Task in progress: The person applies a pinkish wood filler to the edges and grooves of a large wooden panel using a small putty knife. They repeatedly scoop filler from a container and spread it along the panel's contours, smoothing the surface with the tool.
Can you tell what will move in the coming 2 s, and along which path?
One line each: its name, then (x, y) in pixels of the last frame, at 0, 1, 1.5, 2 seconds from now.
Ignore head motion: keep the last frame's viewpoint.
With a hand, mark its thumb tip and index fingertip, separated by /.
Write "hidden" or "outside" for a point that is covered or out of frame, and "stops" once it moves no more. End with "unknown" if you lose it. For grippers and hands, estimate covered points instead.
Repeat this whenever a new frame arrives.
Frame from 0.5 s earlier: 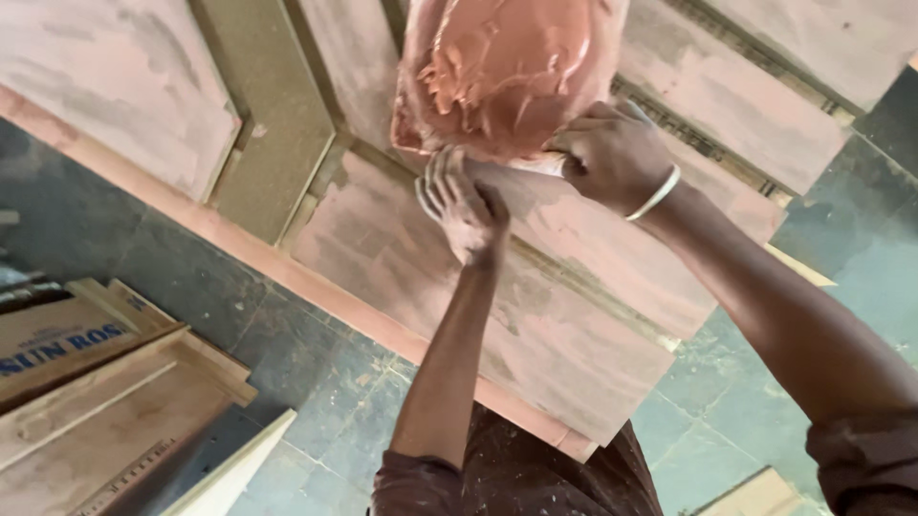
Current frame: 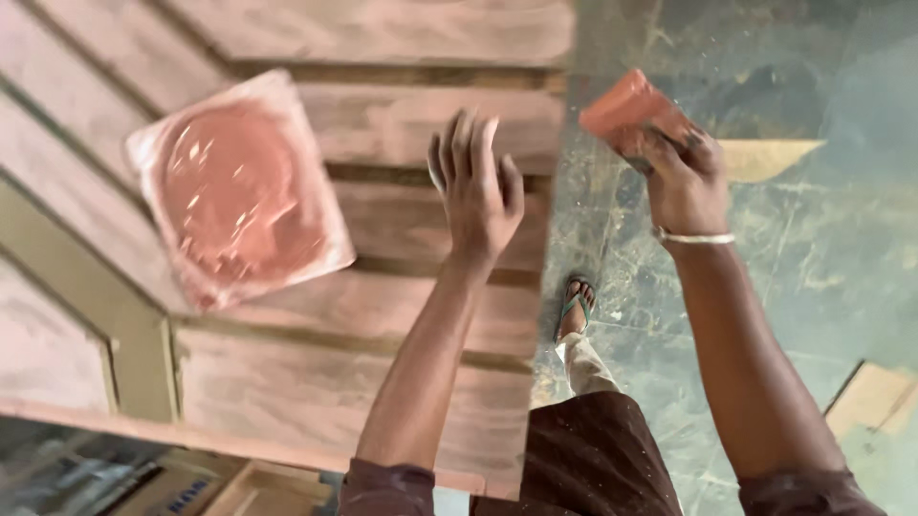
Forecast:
small filler-coated putty knife: (634, 116) outside (575, 69) (594, 5)
left hand: (502, 161)/(488, 122) (551, 38)/outside (551, 22)/outside (544, 30)/outside
right hand: (646, 144)/(647, 126) outside/(598, 0) (588, 98)/(577, 63) (609, 42)/(598, 5)

